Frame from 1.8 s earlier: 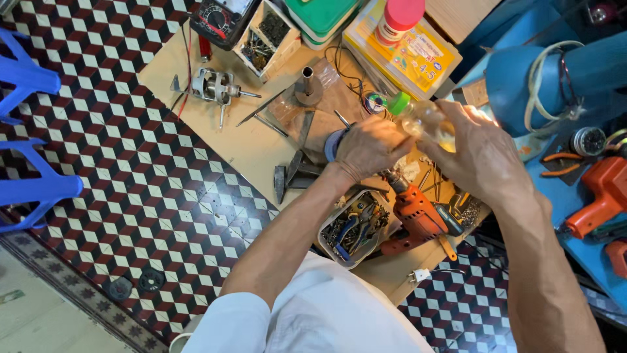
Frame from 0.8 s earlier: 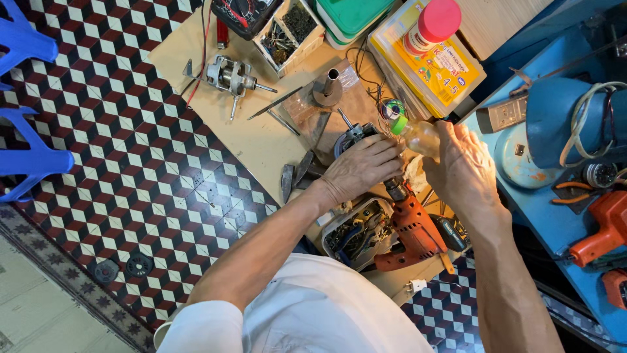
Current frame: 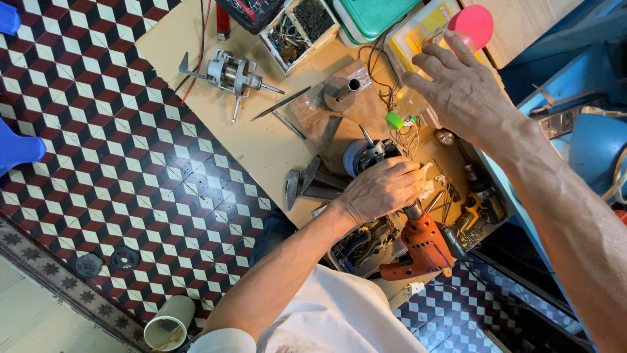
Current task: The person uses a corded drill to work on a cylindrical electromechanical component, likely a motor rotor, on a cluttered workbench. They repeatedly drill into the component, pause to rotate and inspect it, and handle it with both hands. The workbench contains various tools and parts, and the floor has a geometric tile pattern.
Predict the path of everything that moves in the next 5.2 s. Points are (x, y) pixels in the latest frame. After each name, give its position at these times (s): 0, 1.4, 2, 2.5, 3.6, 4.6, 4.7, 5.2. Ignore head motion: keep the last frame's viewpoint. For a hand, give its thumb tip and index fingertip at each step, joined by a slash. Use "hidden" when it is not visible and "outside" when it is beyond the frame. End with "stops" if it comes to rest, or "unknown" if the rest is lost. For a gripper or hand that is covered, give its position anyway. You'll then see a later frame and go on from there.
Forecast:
clear plastic bottle with green cap: (414, 102) (397, 105) (398, 107) (397, 106) (595, 332) outside stops
dark cylindrical motor with shaft: (382, 166) (389, 168) (387, 168) (386, 168) (414, 205) (436, 180) (432, 185) (421, 182)
left hand: (416, 196)/(422, 185) (412, 202)/(427, 186) (412, 202)/(426, 188) (411, 203)/(425, 190) (438, 210)/(433, 207) (463, 179)/(450, 171) (459, 178)/(447, 172) (454, 176)/(435, 172)
right hand: (438, 92)/(405, 73) (427, 101)/(386, 92) (433, 105)/(386, 93) (425, 108)/(388, 91) (494, 285)/(528, 280) (450, 260)/(425, 245) (433, 258)/(412, 238) (438, 265)/(413, 252)

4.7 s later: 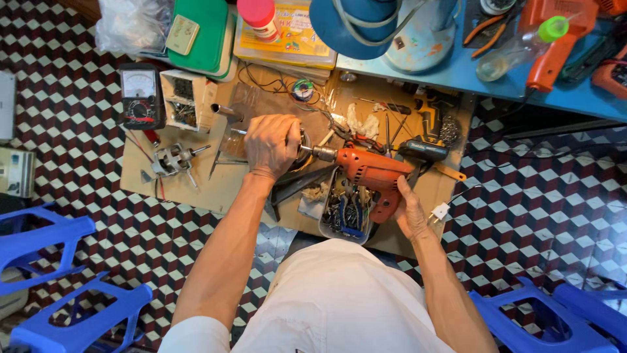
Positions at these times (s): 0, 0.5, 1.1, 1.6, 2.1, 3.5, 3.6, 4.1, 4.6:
orange corded drill: (377, 172) (371, 176) (373, 177) (317, 176) (341, 187) (399, 184) stops
dark cylindrical motor with shaft: (285, 143) (280, 147) (282, 147) (215, 156) (232, 156) (301, 144) stops
left hand: (294, 123)/(294, 123) (294, 123)/(291, 130) (290, 120)/(291, 128) (220, 170)/(215, 127) (280, 141)/(270, 113) (309, 114)/(311, 108) (311, 114)/(311, 116) (309, 112)/(311, 124) (310, 113)/(312, 125)
right hand: (403, 178)/(387, 173) (396, 184)/(378, 187) (395, 187)/(377, 187) (339, 191)/(322, 186) (364, 197)/(353, 176) (415, 181)/(395, 176) stops

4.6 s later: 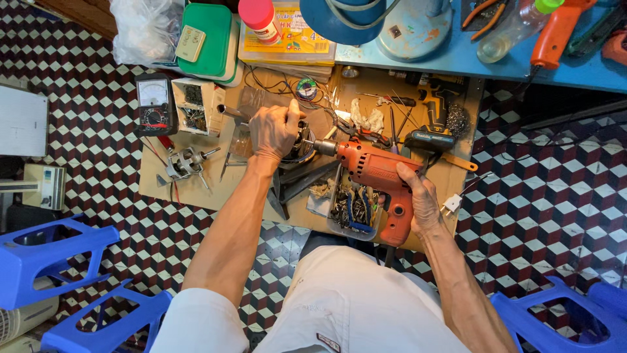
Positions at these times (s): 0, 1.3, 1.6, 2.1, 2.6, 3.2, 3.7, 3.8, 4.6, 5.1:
orange corded drill: (381, 169) (381, 170) (379, 170) (380, 169) (380, 169) (383, 171) (368, 175) (370, 171) (346, 183) (359, 182)
dark cylindrical motor with shaft: (291, 137) (290, 139) (290, 137) (290, 136) (290, 135) (298, 127) (285, 125) (288, 121) (266, 133) (273, 121)
left hand: (294, 103)/(300, 116) (292, 102)/(300, 117) (293, 101)/(301, 116) (293, 99)/(302, 115) (294, 98)/(303, 114) (307, 90)/(302, 104) (299, 89)/(295, 100) (298, 87)/(294, 99) (293, 85)/(288, 97) (283, 85)/(278, 96)
right hand: (403, 167)/(387, 165) (402, 169)/(385, 167) (400, 169)/(384, 166) (402, 170)/(387, 166) (401, 168)/(386, 166) (404, 172)/(389, 167) (400, 174)/(380, 171) (397, 177)/(376, 174) (371, 183)/(361, 176) (386, 183)/(369, 176)

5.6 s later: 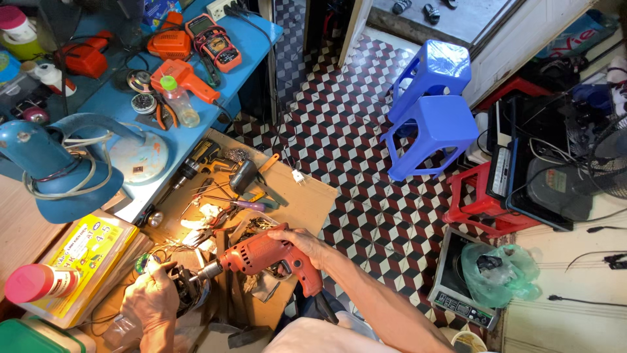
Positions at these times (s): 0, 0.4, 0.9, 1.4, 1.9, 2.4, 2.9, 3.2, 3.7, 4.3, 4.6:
orange corded drill: (260, 252) (255, 252) (276, 221) (276, 219) (267, 202) stops
dark cylindrical motor with shaft: (177, 289) (170, 289) (192, 253) (189, 257) (185, 258) (191, 256) stops
left hand: (155, 261)/(160, 274) (157, 259)/(163, 267) (172, 230)/(181, 245) (168, 232)/(181, 240) (160, 238)/(176, 243) (161, 235)/(181, 236) (171, 231)/(185, 239) stops
right hand: (273, 233)/(269, 238) (269, 232)/(263, 237) (284, 206)/(278, 207) (285, 206)/(281, 206) (272, 187)/(269, 190) (268, 185)/(270, 189) (263, 182)/(264, 190) (260, 179)/(264, 187) (263, 182)/(269, 188) stops

